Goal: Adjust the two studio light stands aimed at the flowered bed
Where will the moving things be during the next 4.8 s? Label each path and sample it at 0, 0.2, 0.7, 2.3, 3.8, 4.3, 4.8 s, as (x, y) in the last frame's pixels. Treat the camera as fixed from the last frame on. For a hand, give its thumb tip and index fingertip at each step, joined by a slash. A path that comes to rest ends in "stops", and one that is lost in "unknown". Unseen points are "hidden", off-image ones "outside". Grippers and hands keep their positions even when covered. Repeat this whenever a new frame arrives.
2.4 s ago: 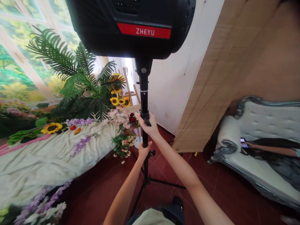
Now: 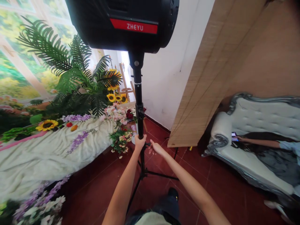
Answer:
black ZHEYU studio light on tripod stand: (129, 24) (131, 23) (131, 24) (127, 25) (137, 26) (137, 26) hidden
right hand: (150, 140)/(149, 147) (148, 146)/(149, 143) (146, 146)/(149, 144) (149, 142)/(151, 148) outside unknown

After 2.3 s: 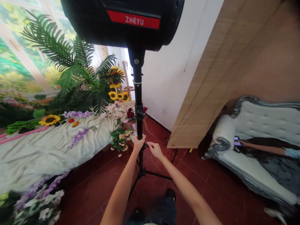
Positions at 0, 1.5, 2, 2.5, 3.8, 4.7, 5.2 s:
black ZHEYU studio light on tripod stand: (129, 21) (140, 23) (140, 23) hidden hidden hidden hidden
right hand: (148, 143)/(149, 150) outside unknown

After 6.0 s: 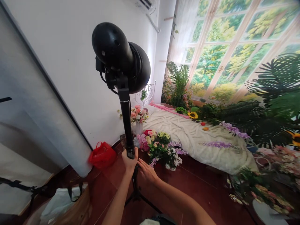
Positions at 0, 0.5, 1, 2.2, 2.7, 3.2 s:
rounded black studio lamp on tripod stand: (122, 60) (126, 82) (132, 107) stops
left hand: (136, 147)/(135, 153) (137, 153)/(136, 158) (140, 162)/(138, 166) stops
right hand: (141, 173)/(137, 164) (143, 160)/(139, 159) (140, 162)/(138, 164) (139, 163)/(140, 166) (137, 167)/(138, 165) unknown

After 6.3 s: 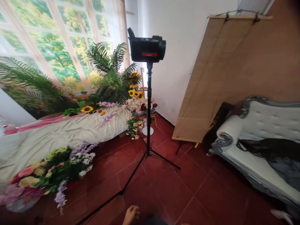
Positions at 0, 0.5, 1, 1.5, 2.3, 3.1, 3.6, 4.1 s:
black ZHEYU studio light on tripod stand: (148, 49) (148, 49) (148, 49) (146, 48) (145, 48) (145, 79) stops
left hand: (139, 207)/(139, 211) (157, 189)/(155, 188) (148, 123)/(147, 121) (153, 93)/(152, 93) (152, 93)/(151, 95) (152, 109)/(151, 110) stops

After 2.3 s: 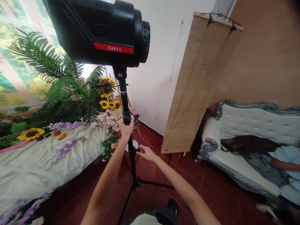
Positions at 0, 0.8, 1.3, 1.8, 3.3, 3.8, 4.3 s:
black ZHEYU studio light on tripod stand: (105, 34) (116, 98) stops
left hand: (133, 117)/(131, 121) (135, 139)/(133, 141) (135, 140)/(133, 142) stops

